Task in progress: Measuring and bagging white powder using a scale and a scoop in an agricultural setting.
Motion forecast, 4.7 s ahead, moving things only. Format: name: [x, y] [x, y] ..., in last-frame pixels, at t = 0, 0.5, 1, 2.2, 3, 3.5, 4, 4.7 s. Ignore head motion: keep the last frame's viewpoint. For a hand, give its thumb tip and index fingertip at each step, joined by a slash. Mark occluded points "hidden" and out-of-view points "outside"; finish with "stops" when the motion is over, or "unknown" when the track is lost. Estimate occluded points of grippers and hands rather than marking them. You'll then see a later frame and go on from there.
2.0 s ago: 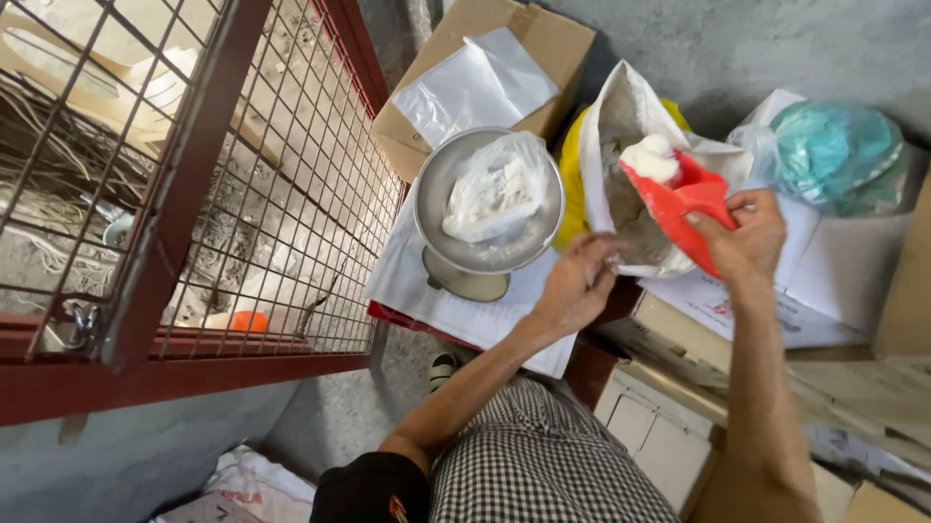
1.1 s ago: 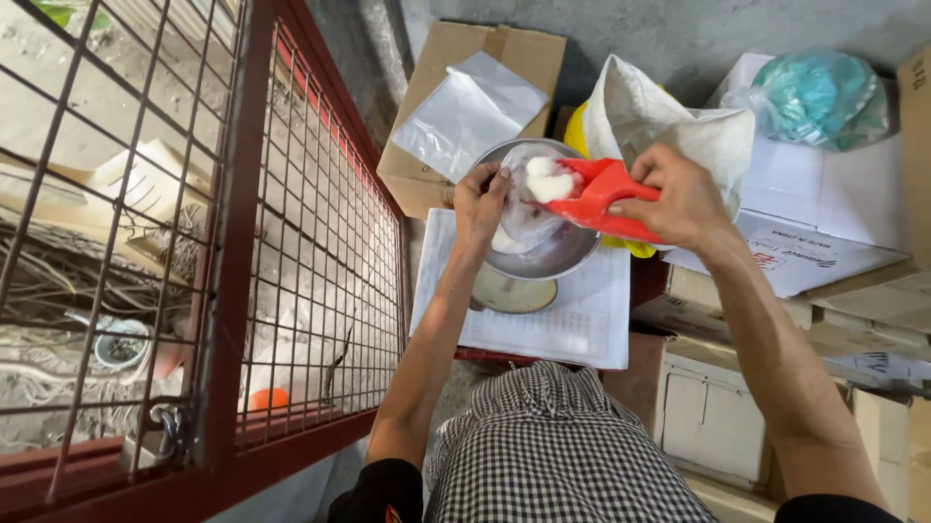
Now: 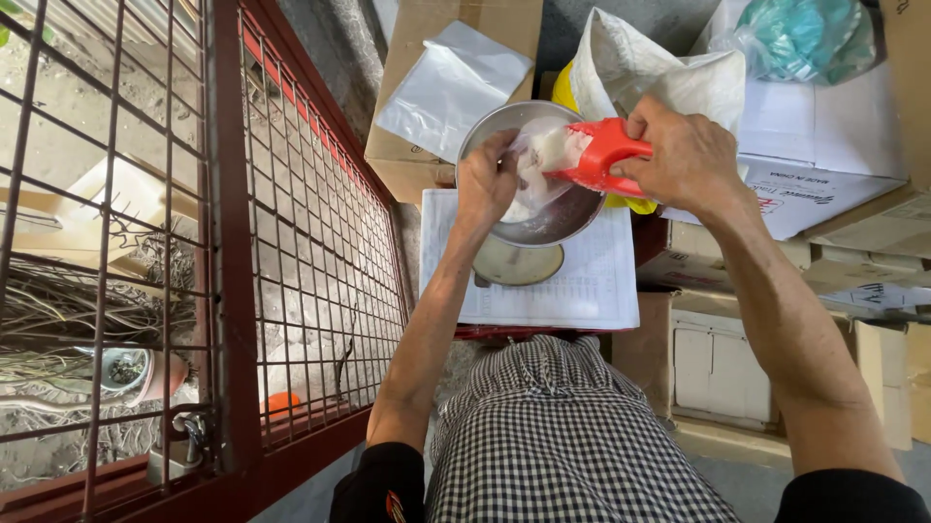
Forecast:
red plastic scoop: [596, 154] [608, 154] [599, 163] [600, 173] [623, 176] [651, 167] [731, 128] [665, 174]
left hand: [515, 153]/[518, 135] [506, 148]/[512, 126] [527, 148]/[531, 119] [532, 164]/[536, 126] [518, 178]/[519, 150] [501, 173]/[496, 148] [501, 200]/[486, 173] [529, 194]/[496, 176]
right hand: [617, 172]/[638, 131] [623, 175]/[655, 132] [615, 184]/[639, 146] [621, 193]/[642, 155] [639, 193]/[656, 150] [668, 183]/[692, 145] [743, 127]/[777, 104] [646, 125]/[643, 104]

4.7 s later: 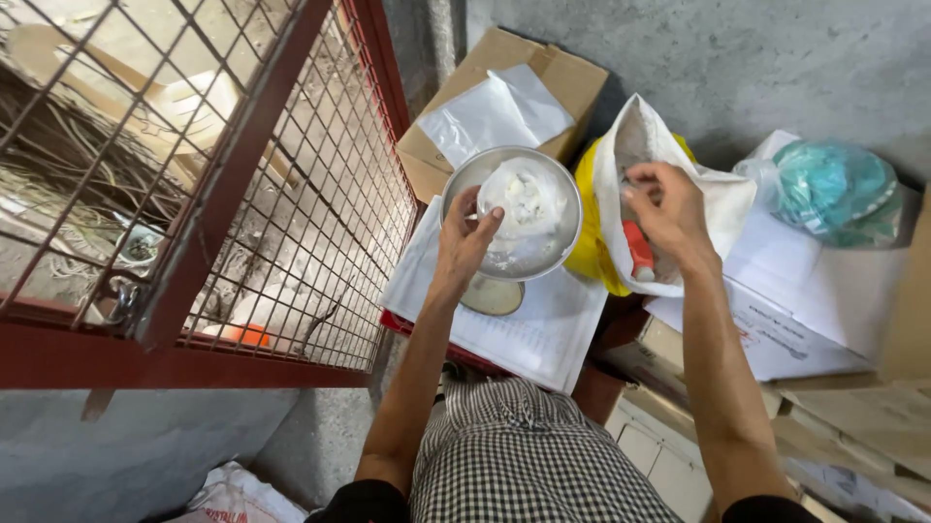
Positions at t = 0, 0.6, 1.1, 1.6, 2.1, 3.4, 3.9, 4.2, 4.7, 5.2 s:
small clear plastic bag of white powder: [521, 203] [509, 208] [522, 176] [517, 159] [511, 158] [511, 196] [534, 204] [511, 230] [522, 210] [524, 214]
left hand: [499, 211]/[482, 188] [490, 164]/[497, 152] [489, 108]/[495, 106] [468, 78]/[471, 73] [461, 68]/[461, 56] [524, 217]/[528, 196] [539, 202]/[531, 209] [524, 219]/[533, 201] [527, 208]/[528, 184] [540, 195]/[535, 180]
right hand: [628, 195]/[633, 176] [536, 206]/[547, 189] [564, 128]/[567, 114] [600, 86]/[611, 63] [583, 207]/[604, 124] [487, 179]/[493, 150] [598, 69]/[609, 62] [520, 203]/[501, 153] [579, 164]/[579, 188] [612, 187]/[603, 192]

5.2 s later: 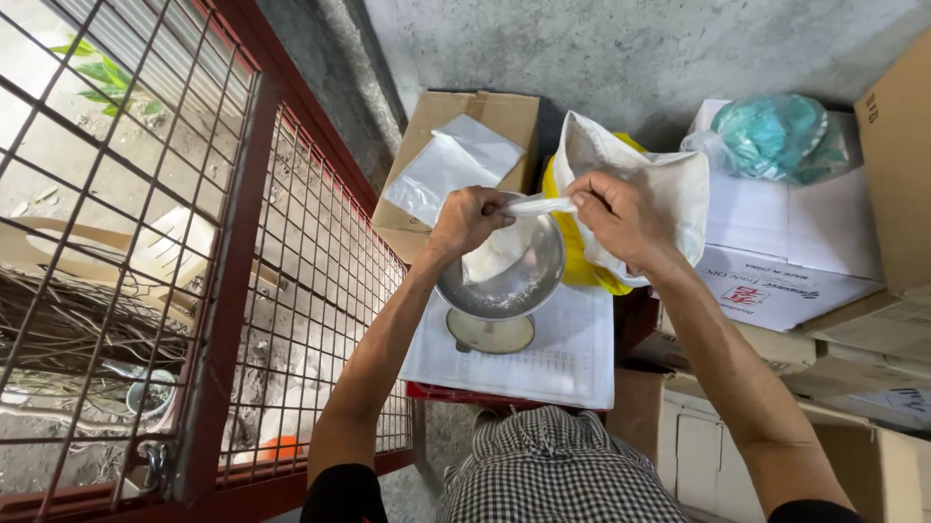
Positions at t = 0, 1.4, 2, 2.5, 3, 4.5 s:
small clear plastic bag of white powder: [502, 244] [492, 252] [499, 250] [501, 256] [493, 260] [491, 261]
left hand: [512, 221]/[503, 209] [523, 199]/[520, 182] [497, 228]/[490, 214] [505, 228]/[497, 206] [506, 248]/[509, 232] [503, 240]/[503, 233]
right hand: [575, 198]/[568, 204] [495, 228]/[492, 205] [486, 238]/[483, 200] [505, 228]/[509, 230] [485, 231]/[477, 219] [550, 203]/[554, 222]

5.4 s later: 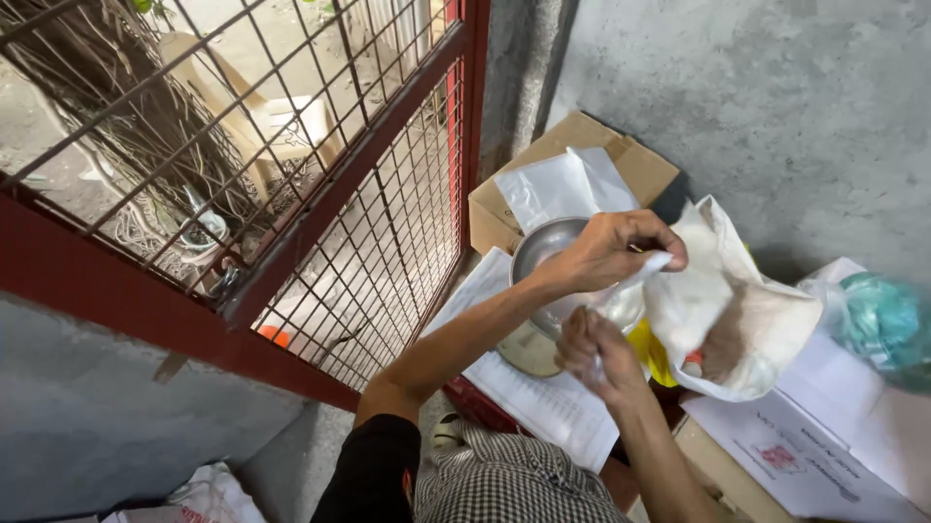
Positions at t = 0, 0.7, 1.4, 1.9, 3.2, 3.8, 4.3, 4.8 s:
small clear plastic bag of white powder: [678, 298] [593, 283] [589, 257] [597, 254] [579, 258] [585, 267] [576, 257] [518, 322]
left hand: [671, 262]/[675, 254] [587, 262]/[591, 265] [578, 256]/[583, 262] [578, 269]/[583, 262] [574, 274]/[577, 276] [587, 280]/[593, 282] [588, 288]/[585, 272] [487, 313]/[511, 294]
right hand: [595, 313]/[583, 328] [607, 274]/[599, 286] [577, 275]/[589, 263] [583, 272]/[596, 272] [589, 281]/[596, 279] [596, 287]/[597, 284] [597, 293]/[600, 266] [577, 346]/[558, 295]

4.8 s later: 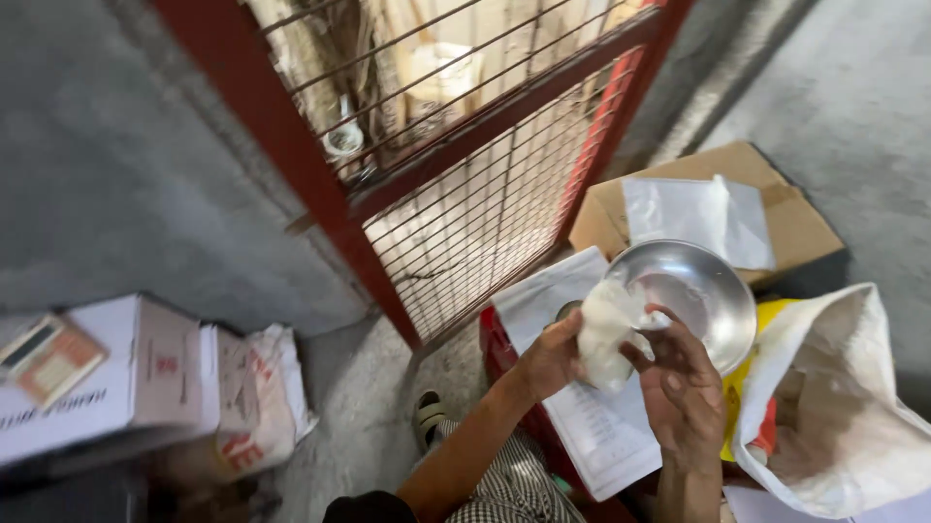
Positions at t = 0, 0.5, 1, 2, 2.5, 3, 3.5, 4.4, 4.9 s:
small clear plastic bag of white powder: [611, 331] [459, 370] [298, 471] outside outside outside hidden hidden hidden
left hand: [575, 311]/[602, 305] [471, 365]/[477, 347] [301, 452]/[326, 424] outside outside outside outside/[190, 493] [492, 459]/[508, 431] [614, 502]/[628, 480]
right hand: [667, 379]/[666, 323] [511, 394]/[516, 328] [314, 484]/[317, 409] outside outside outside outside/[241, 502] [520, 489]/[523, 473] outside

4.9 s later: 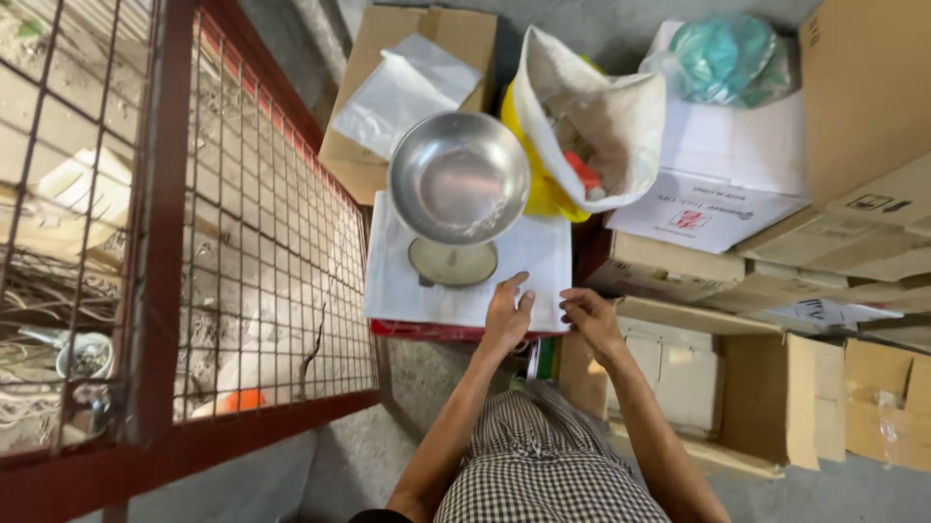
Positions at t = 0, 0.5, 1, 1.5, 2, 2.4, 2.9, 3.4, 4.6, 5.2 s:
red plastic scoop: [580, 170] [580, 170] [580, 170] [580, 170] [580, 170] [580, 170] [565, 160] [560, 145] [553, 127] [579, 179]
white and yellow woven sack of powder: [585, 128] [576, 130] [566, 116] [546, 106] [573, 150] [572, 172] [585, 166] [582, 167] [588, 163] [568, 173]
left hand: [529, 292]/[523, 271] [584, 179]/[534, 176] [551, 152]/[531, 148] [543, 150]/[535, 146] [555, 204]/[538, 192] [565, 222]/[556, 212] [572, 204]/[539, 193] [552, 199]/[537, 184] [553, 204]/[547, 188] [555, 217]/[545, 200]
right hand: [565, 306]/[561, 297] [630, 204]/[631, 194] [620, 130]/[621, 127] [613, 104]/[620, 102] [627, 174]/[637, 174] [614, 158]/[620, 146] [577, 164]/[581, 166] [573, 143]/[575, 146] [553, 121]/[568, 114] [586, 188]/[599, 186]

